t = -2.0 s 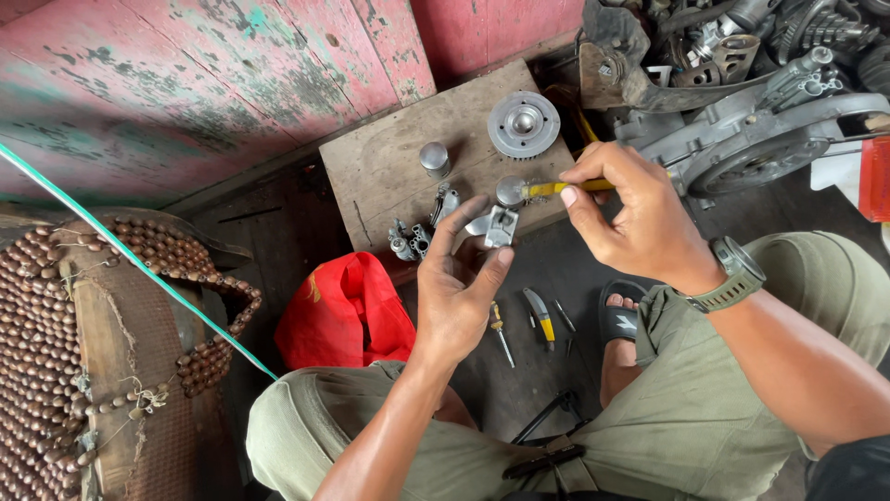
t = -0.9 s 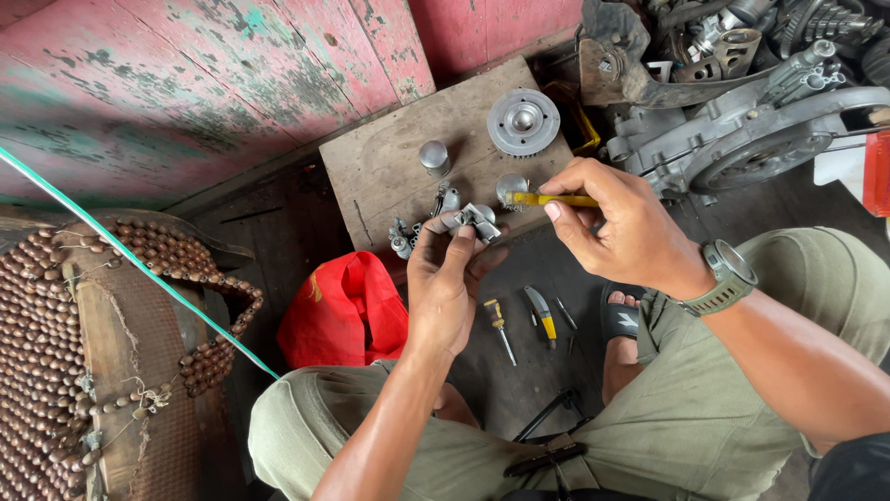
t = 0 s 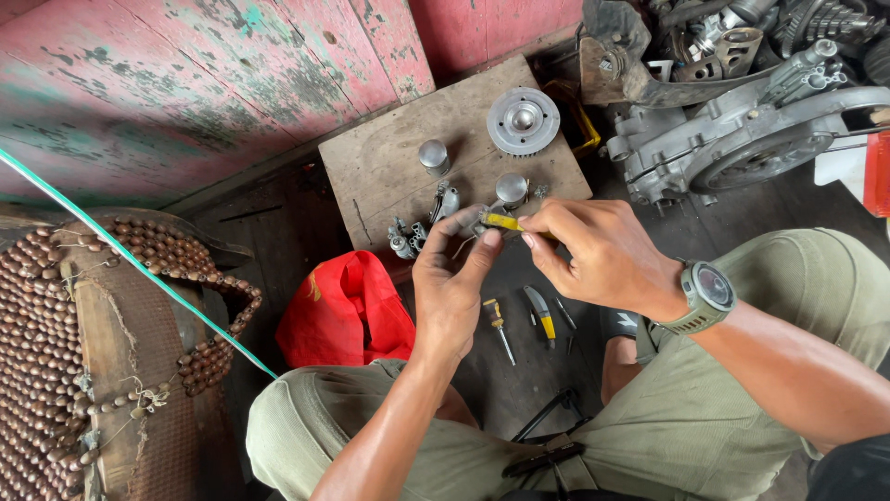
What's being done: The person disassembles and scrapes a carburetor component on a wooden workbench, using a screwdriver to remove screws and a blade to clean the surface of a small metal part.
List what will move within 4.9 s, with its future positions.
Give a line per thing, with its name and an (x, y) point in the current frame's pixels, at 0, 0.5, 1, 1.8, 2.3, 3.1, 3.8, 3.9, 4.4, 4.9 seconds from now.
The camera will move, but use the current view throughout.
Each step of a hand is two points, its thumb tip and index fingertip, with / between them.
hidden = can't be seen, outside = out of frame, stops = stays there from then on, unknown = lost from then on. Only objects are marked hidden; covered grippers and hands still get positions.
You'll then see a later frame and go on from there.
right hand: (531, 229)/(532, 238) (526, 234)/(541, 252) stops

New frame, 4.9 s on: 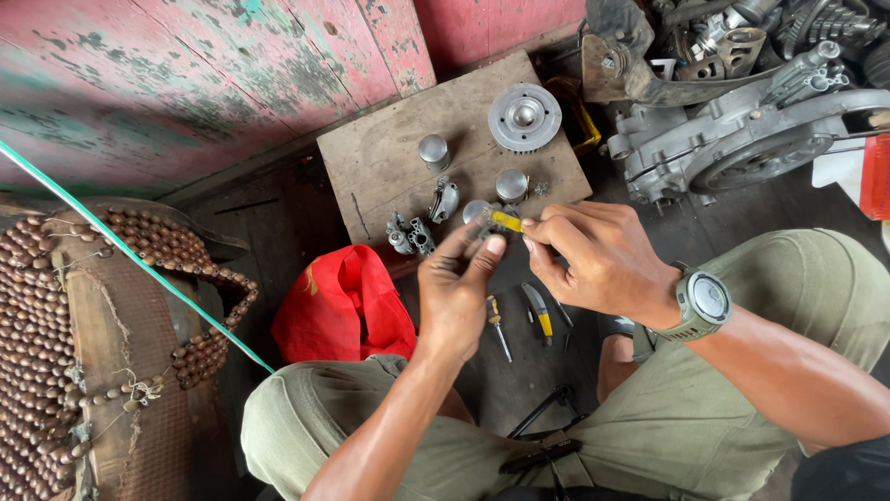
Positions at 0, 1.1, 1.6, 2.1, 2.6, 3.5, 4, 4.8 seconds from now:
left hand: (500, 240)/(488, 211) (482, 237)/(470, 206) (507, 245)/(494, 215) (487, 236)/(473, 204) (494, 236)/(480, 204) (496, 237)/(482, 207) (490, 231)/(475, 195) (489, 237)/(475, 206)

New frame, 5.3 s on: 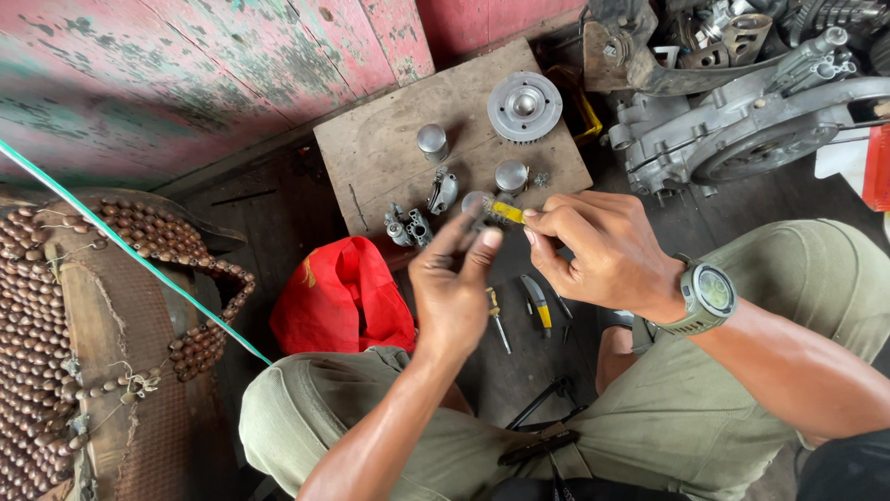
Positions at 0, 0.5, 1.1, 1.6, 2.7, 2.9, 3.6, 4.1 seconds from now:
yellow-handled small brush: (512, 213) (516, 204) (506, 219) (506, 222) (534, 195) (521, 212) stops
left hand: (499, 232)/(480, 195) (502, 235)/(487, 201) (497, 232)/(481, 197) (493, 232)/(477, 197) (502, 226)/(493, 202) (512, 232)/(501, 209) (509, 234)/(497, 218) (509, 233)/(497, 219)
right hand: (530, 223)/(546, 243) (531, 217)/(544, 232) (523, 233)/(535, 248) (521, 235)/(533, 250) (542, 195)/(546, 189) (533, 202)/(539, 203) (520, 220)/(541, 219) (527, 213)/(547, 212)

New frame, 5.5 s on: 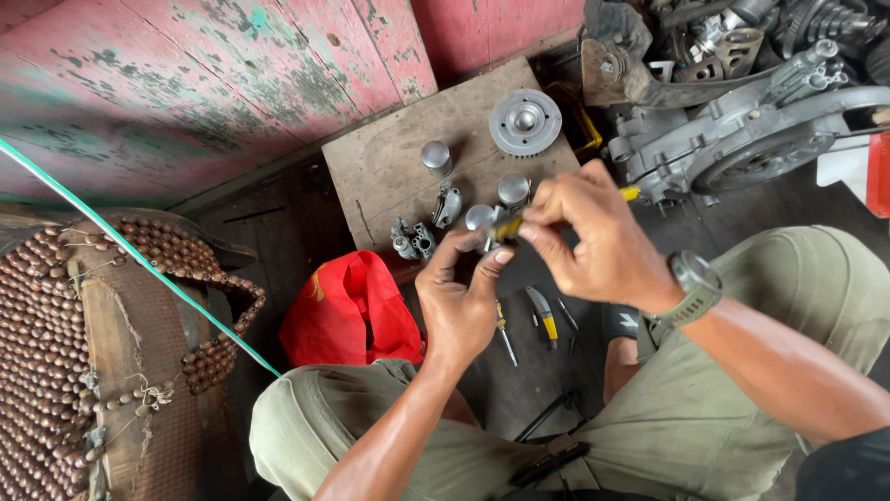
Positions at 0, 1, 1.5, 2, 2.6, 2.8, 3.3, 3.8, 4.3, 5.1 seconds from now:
right hand: (521, 224)/(540, 225) (532, 209)/(546, 213) (529, 213)/(548, 218) stops

